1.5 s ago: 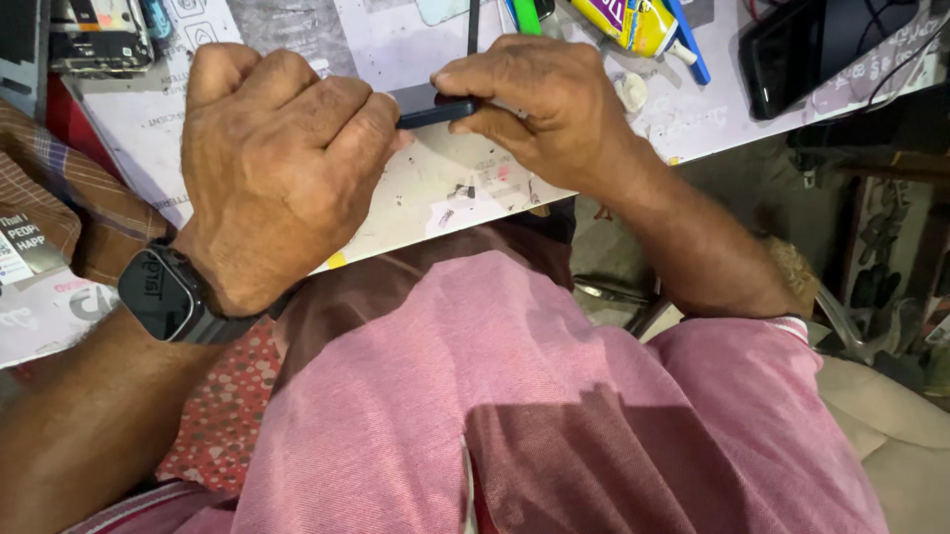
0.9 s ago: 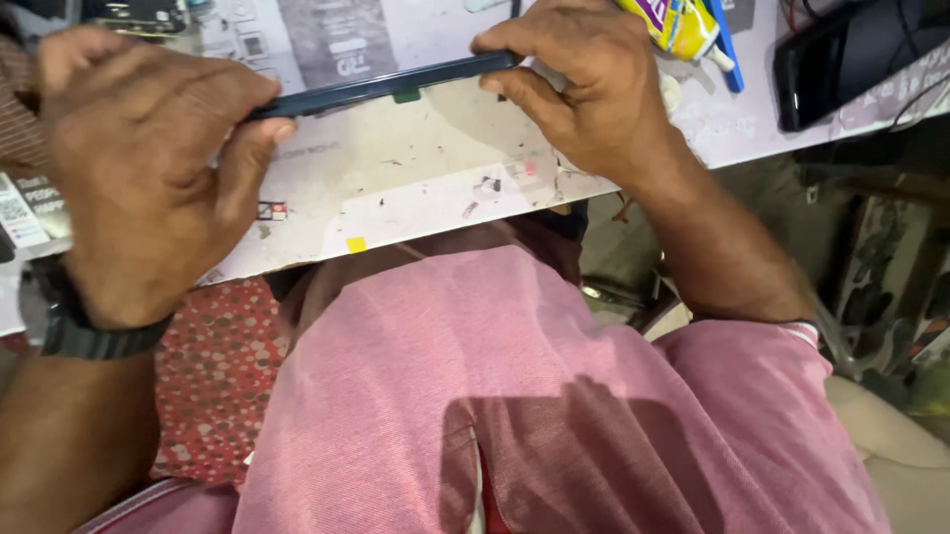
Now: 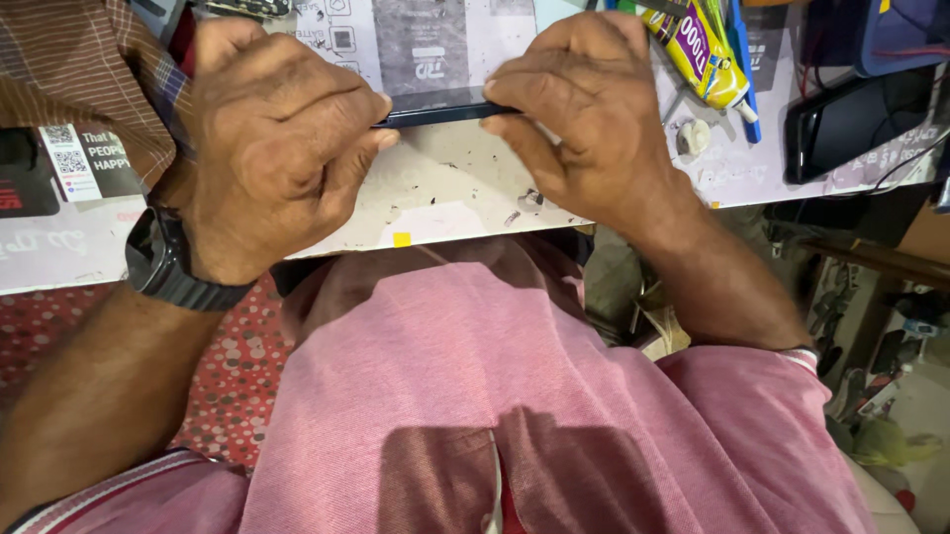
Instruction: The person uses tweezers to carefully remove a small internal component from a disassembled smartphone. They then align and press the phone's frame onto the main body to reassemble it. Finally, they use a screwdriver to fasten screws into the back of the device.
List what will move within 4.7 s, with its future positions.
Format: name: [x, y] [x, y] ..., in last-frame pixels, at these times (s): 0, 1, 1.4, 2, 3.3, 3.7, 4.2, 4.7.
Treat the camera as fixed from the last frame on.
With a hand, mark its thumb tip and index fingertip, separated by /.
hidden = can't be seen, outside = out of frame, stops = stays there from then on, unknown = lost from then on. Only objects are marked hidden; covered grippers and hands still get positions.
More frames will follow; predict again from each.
dark blue smartphone with exposed battery: [438, 108] [513, 130] [552, 144] [566, 123] [448, 91] [453, 91] [459, 93] [488, 88]
left hand: [385, 134]/[371, 119] [486, 165]/[472, 111] [523, 179]/[519, 122] [518, 148]/[509, 107] [382, 100]/[391, 69] [431, 116]/[423, 78] [433, 118]/[423, 87] [471, 132]/[455, 87]
right hand: [484, 128]/[496, 98] [541, 151]/[566, 79] [581, 164]/[589, 114] [584, 151]/[597, 74] [486, 119]/[499, 77] [470, 126]/[483, 78] [469, 124]/[486, 84] [509, 126]/[523, 80]

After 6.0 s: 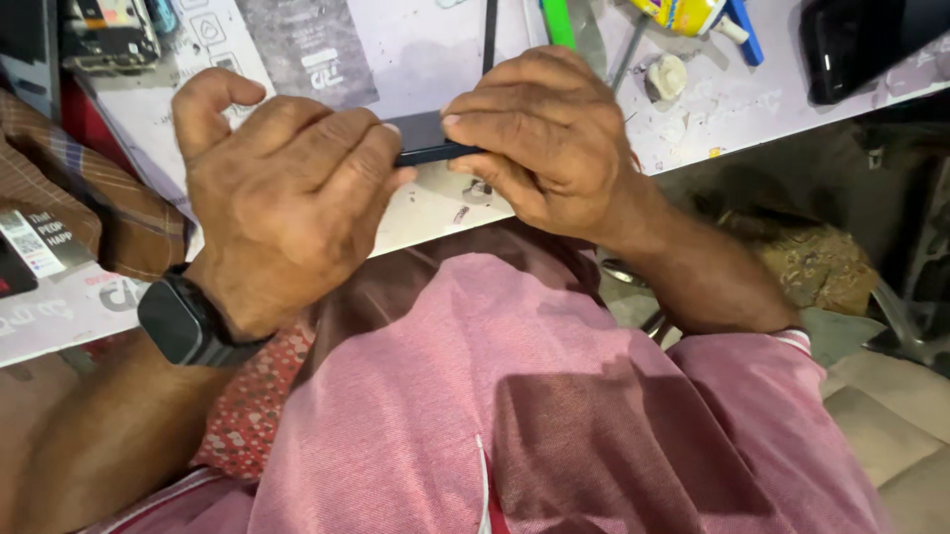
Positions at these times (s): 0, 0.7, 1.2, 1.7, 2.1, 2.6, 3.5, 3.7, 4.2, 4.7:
dark blue smartphone with exposed battery: [422, 139] [408, 197] [334, 195] [258, 105] [264, 110] [362, 130] [343, 130] [329, 152] [379, 175] [404, 185]
left hand: [406, 169]/[383, 136] [391, 245]/[373, 187] [319, 239]/[307, 174] outside/[68, 1] [20, 70]/outside [152, 98]/[205, 88] [193, 147]/[204, 101] [282, 153]/[242, 108] [370, 185]/[336, 150] [393, 206]/[364, 161]
right hand: [449, 170]/[451, 122] [441, 201]/[438, 159] [395, 202]/[394, 145] [427, 208]/[417, 160] [447, 186]/[435, 129] [506, 121]/[485, 63] [495, 117]/[496, 81] [460, 161]/[474, 50] [410, 190]/[413, 129] [430, 197]/[437, 150]

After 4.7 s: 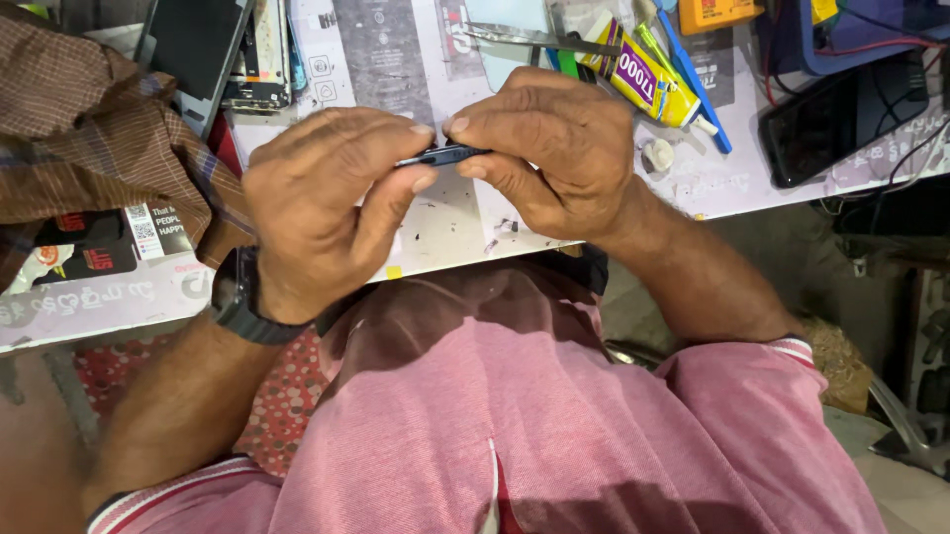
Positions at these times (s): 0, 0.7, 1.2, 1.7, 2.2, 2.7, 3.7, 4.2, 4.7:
dark blue smartphone with exposed battery: [441, 154] [381, 131] [359, 151] [364, 152] [392, 156] [436, 147] [430, 137] [384, 113] [381, 102]
left hand: [432, 169]/[416, 131] [323, 143]/[320, 100] [370, 156]/[347, 130] [353, 146]/[328, 136] [387, 149]/[362, 147] [420, 162]/[402, 154] [384, 106]/[405, 79] [244, 58]/[278, 33] [256, 52]/[293, 33]
right hand: [458, 169]/[466, 130] [432, 137]/[427, 103] [385, 166]/[380, 136] [410, 155]/[410, 133] [424, 157]/[427, 133] [469, 154]/[469, 122] [468, 109]/[462, 100] [447, 148]/[458, 143] [457, 160]/[440, 143]

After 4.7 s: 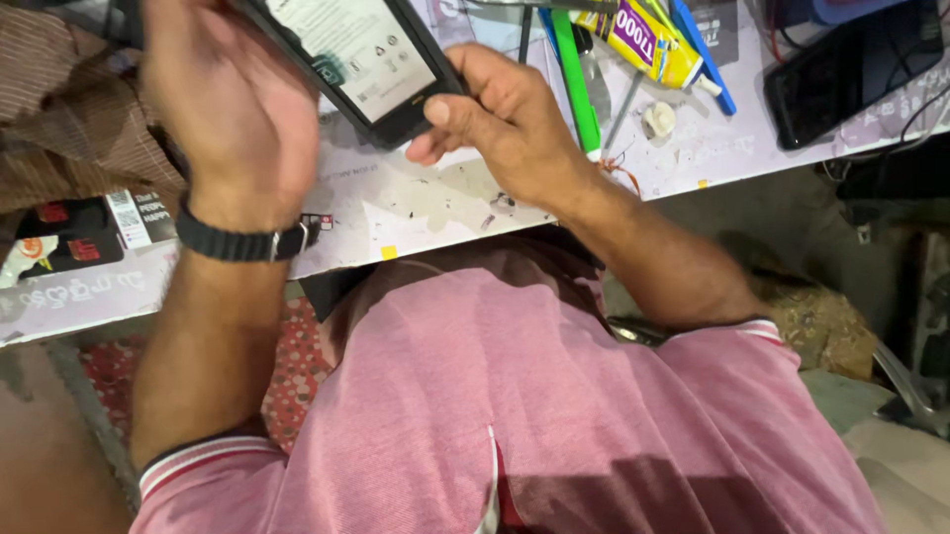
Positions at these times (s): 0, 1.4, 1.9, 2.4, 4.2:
dark blue smartphone with exposed battery: [344, 37] [406, 107] [390, 108] [374, 110] [459, 135]
left hand: outside [403, 92]/[398, 96] unknown
right hand: [431, 102]/[414, 87] [494, 42]/[499, 60] [524, 43]/[543, 66] [517, 59]/[526, 48] [618, 34]/[628, 29]

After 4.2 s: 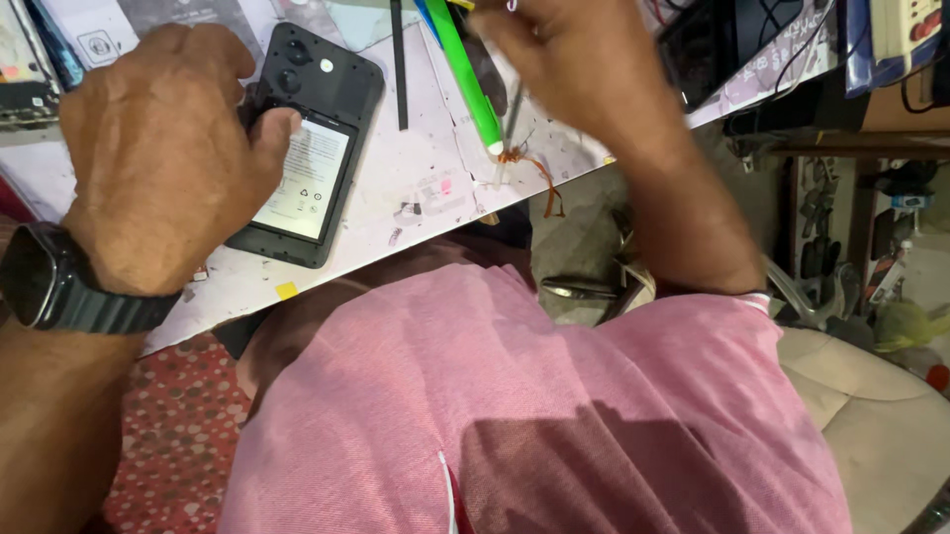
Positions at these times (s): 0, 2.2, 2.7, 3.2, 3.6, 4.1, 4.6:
dark blue smartphone with exposed battery: [304, 145] [256, 124] stops
right hand: [477, 19]/[487, 14] outside outside outside outside outside outside

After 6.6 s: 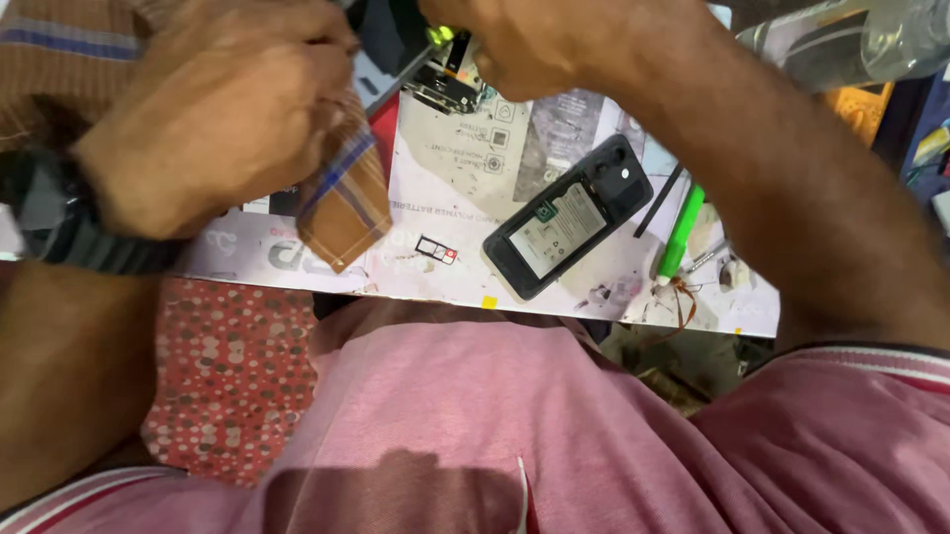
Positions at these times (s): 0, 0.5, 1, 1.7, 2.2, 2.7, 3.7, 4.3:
lime green precision screwdriver: [435, 40] [389, 17] [493, 63] [678, 146] [706, 190] [728, 224] [695, 206] [669, 211]
dark phone back cover: [383, 52] [360, 54] [532, 47] [637, 136] [568, 166] [519, 188] [596, 227] [590, 229]
brown checked cloth: [148, 74] [274, 133] [312, 141] [367, 236] stops
left hand: [342, 120]/[333, 95] [274, 72]/[260, 59] [307, 33]/[300, 43] [568, 101]/[557, 107] unknown
right hand: [489, 45]/[434, 14] [468, 52]/[443, 14] [641, 80]/[673, 44] [680, 206]/[583, 122] [781, 155]/[771, 205] [678, 219]/[680, 219] [640, 214]/[646, 189] [634, 217]/[649, 196]

